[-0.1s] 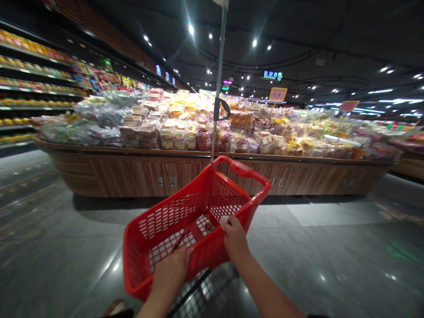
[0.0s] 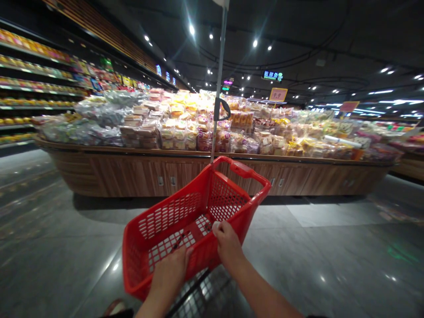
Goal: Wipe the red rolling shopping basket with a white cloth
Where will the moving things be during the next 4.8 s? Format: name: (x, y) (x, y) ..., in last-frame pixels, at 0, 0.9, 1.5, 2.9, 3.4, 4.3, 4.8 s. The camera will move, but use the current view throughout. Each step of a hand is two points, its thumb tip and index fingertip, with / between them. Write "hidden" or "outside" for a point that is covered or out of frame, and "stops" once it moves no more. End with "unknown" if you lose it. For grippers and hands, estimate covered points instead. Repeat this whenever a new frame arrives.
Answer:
red rolling shopping basket: (195, 230) (187, 230) (185, 232) (179, 235) (177, 233) (173, 232) (174, 235)
white cloth: (217, 228) (250, 201) (245, 204) (244, 222) (234, 228) (251, 216) (248, 207)
left hand: (188, 250)/(185, 256) (171, 246)/(169, 251) (159, 245)/(157, 254) (214, 229)/(206, 231) (214, 227)/(207, 229) (207, 231)/(201, 234) (203, 236)/(198, 236)
right hand: (223, 230)/(214, 228) (253, 206)/(245, 205) (249, 204)/(244, 208) (247, 229)/(240, 222) (243, 231)/(237, 228) (256, 214)/(246, 214) (252, 207)/(245, 214)

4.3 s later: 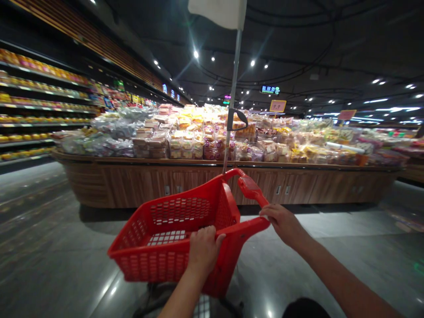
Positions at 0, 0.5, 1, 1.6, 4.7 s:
white cloth: (264, 216) (261, 207) (261, 208) (269, 241) (241, 192)
left hand: (222, 232)/(215, 237) (218, 237)/(212, 238) (218, 238)/(211, 239) (214, 242)/(208, 244) (250, 268)/(235, 260)
right hand: (270, 214)/(259, 214) (265, 207)/(259, 214) (266, 209)/(259, 215) (266, 255)/(264, 249) (246, 190)/(241, 195)

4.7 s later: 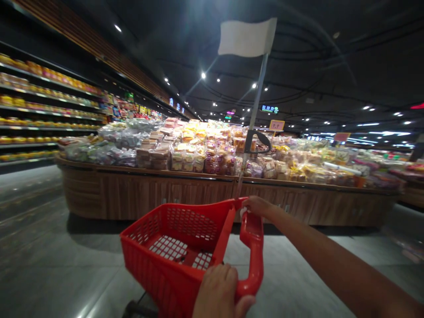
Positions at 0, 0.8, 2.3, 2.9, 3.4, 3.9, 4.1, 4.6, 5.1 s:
red rolling shopping basket: (191, 254) (196, 258) (208, 250) (207, 252) (209, 251) stops
white cloth: (243, 212) (259, 222) (258, 251) (261, 245) (262, 246) (247, 267) (256, 257) (260, 245) (263, 234)
left hand: (253, 300)/(237, 289) (240, 310)/(230, 288) (236, 285)/(225, 282) (232, 292)/(221, 278) (223, 298)/(215, 284) (223, 291)/(216, 280) (223, 292)/(216, 279) (217, 293)/(211, 276) (196, 301)/(197, 277)
right hand: (249, 210)/(243, 216) (264, 229)/(254, 227) (259, 262)/(255, 262) (265, 249)/(260, 249) (264, 247)/(260, 245) (250, 267)/(246, 266) (256, 264)/(252, 262) (263, 252)/(259, 245) (269, 239)/(259, 229)

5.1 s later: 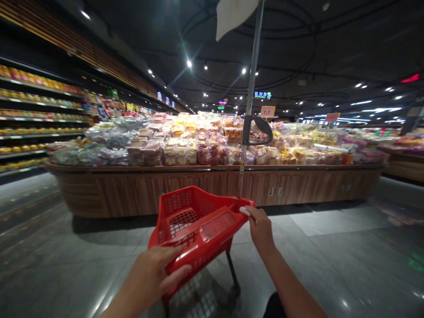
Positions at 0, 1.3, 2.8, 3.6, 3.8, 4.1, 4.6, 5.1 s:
red rolling shopping basket: (197, 228) (187, 226) (193, 226) (194, 224) (193, 224) (193, 224) (192, 224) (196, 223)
white cloth: (245, 211) (220, 217) (237, 234) (251, 215) (247, 214) (241, 216) (236, 217) (242, 228)
left hand: (185, 267)/(186, 250) (213, 243)/(214, 236) (210, 238)/(209, 230) (211, 238)/(210, 230) (210, 240)/(209, 231) (210, 241)/(208, 232) (208, 240)/(205, 231) (202, 242)/(199, 232)
right hand: (250, 215)/(242, 207) (223, 217)/(223, 223) (240, 246)/(231, 242) (256, 218)/(253, 216) (250, 215)/(246, 216) (243, 215)/(240, 221) (239, 216)/(238, 220) (251, 232)/(246, 230)

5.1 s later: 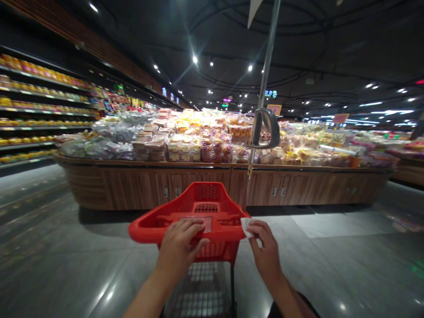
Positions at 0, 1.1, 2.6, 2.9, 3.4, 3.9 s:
red rolling shopping basket: (201, 220) (186, 222) (196, 236) (202, 238) (219, 236) (228, 241)
white cloth: (247, 227) (235, 243) (225, 237) (226, 239) (237, 235) (220, 245)
left hand: (207, 239)/(204, 229) (224, 246)/(214, 245) (207, 272)/(205, 268) (205, 275)/(202, 271) (195, 262)/(195, 261) (203, 253)/(196, 253)
right hand: (256, 232)/(251, 230) (241, 243)/(237, 239) (226, 245)/(215, 241) (231, 247)/(219, 242) (241, 240)/(230, 231) (228, 254)/(212, 244)

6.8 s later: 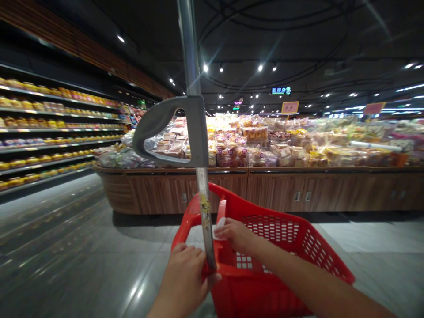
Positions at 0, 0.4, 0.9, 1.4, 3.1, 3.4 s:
white cloth: (219, 229) (221, 233) (230, 256) (246, 261) outside outside
left hand: (216, 273)/(209, 271) (217, 271)/(209, 268) (219, 269)/(210, 265) (216, 267)/(209, 265) outside outside
right hand: (222, 234)/(214, 240) (224, 242)/(213, 248) (238, 264)/(222, 262) (251, 279)/(233, 263) (253, 262)/(257, 269) (271, 291)/(259, 278)

